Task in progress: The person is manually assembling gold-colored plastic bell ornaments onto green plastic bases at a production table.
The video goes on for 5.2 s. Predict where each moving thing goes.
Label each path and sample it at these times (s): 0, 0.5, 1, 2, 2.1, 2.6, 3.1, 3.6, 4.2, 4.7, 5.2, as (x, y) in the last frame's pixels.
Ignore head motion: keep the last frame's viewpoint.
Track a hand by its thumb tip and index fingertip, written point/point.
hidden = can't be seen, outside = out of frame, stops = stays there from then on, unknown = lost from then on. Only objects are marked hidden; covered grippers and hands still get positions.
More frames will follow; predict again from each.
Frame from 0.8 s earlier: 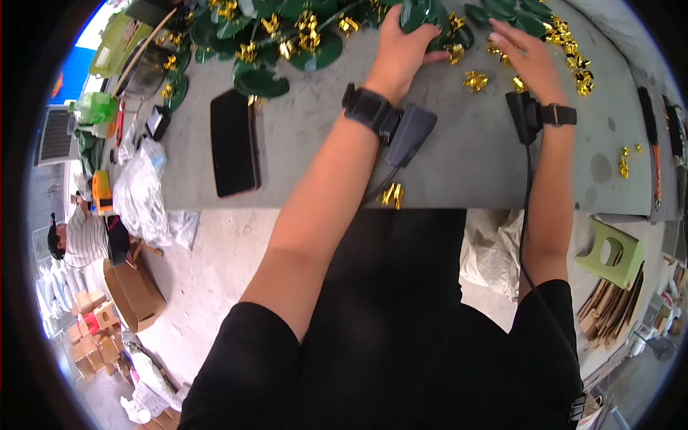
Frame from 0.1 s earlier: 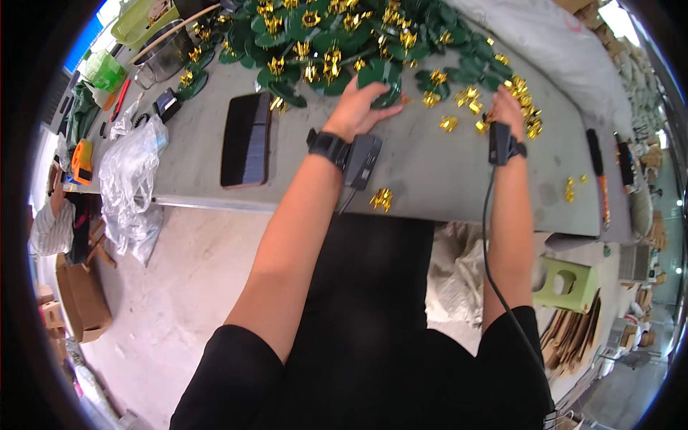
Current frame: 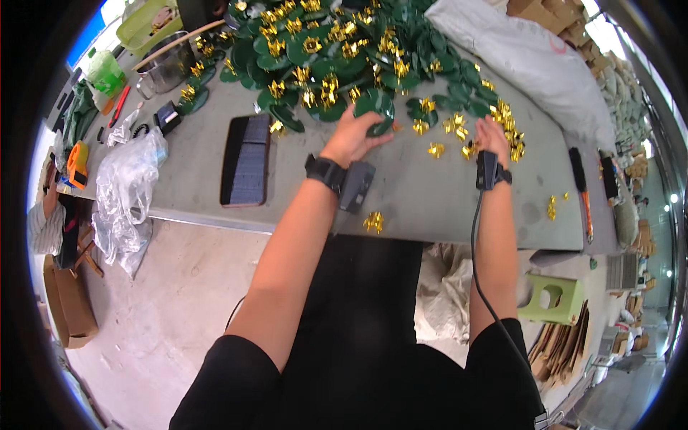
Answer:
green plastic oval base: (375, 109) (396, 122) (396, 128) (408, 121) (409, 120) (412, 120) (412, 128) (402, 129) (403, 128) (396, 123) (384, 119)
gold plastic bell ornament: (373, 221) (373, 221) (406, 167) (422, 131) (425, 131) (429, 131) (425, 134) (423, 134) (424, 133) (449, 114) (433, 114)
left hand: (381, 123)/(384, 111) (404, 127)/(399, 109) (391, 146)/(395, 128) (408, 141)/(419, 103) (410, 140)/(420, 102) (412, 139)/(423, 100) (419, 147)/(421, 105) (411, 140)/(411, 111) (412, 138)/(412, 110) (398, 115)/(403, 104) (376, 113)/(381, 103)
right hand: (484, 125)/(485, 117) (407, 215)/(414, 187) (407, 170)/(409, 167) (424, 138)/(422, 130) (426, 138)/(423, 130) (430, 140)/(428, 131) (420, 143)/(420, 137) (412, 143)/(410, 138) (413, 142)/(411, 137) (446, 120)/(445, 119) (412, 49)/(406, 46)

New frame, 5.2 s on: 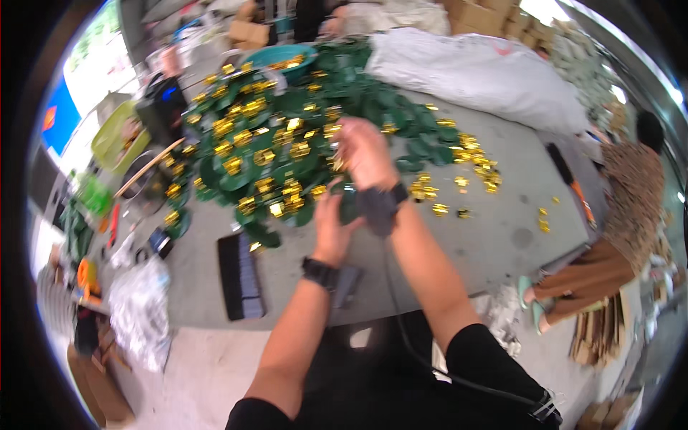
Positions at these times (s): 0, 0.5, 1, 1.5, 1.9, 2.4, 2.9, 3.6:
green plastic oval base: (346, 201) (334, 200) (329, 198) (336, 195) (324, 193) (326, 190) (338, 193) (283, 140)
gold plastic bell ornament: (386, 187) (370, 193) (354, 199) (349, 200) (346, 202) (344, 199) (355, 203) (309, 143)
left hand: (337, 198)/(340, 185) (338, 197)/(336, 184) (334, 192)/(334, 183) (345, 194)/(335, 187) (337, 201)/(332, 189) (338, 197)/(332, 191) (348, 200)/(336, 184) (306, 137)/(290, 137)
right hand: (349, 127)/(344, 125) (353, 197)/(347, 184) (345, 209)/(351, 196) (351, 206)/(349, 190) (341, 210)/(341, 197) (336, 213)/(339, 196) (346, 213)/(347, 199) (348, 214)/(352, 194)

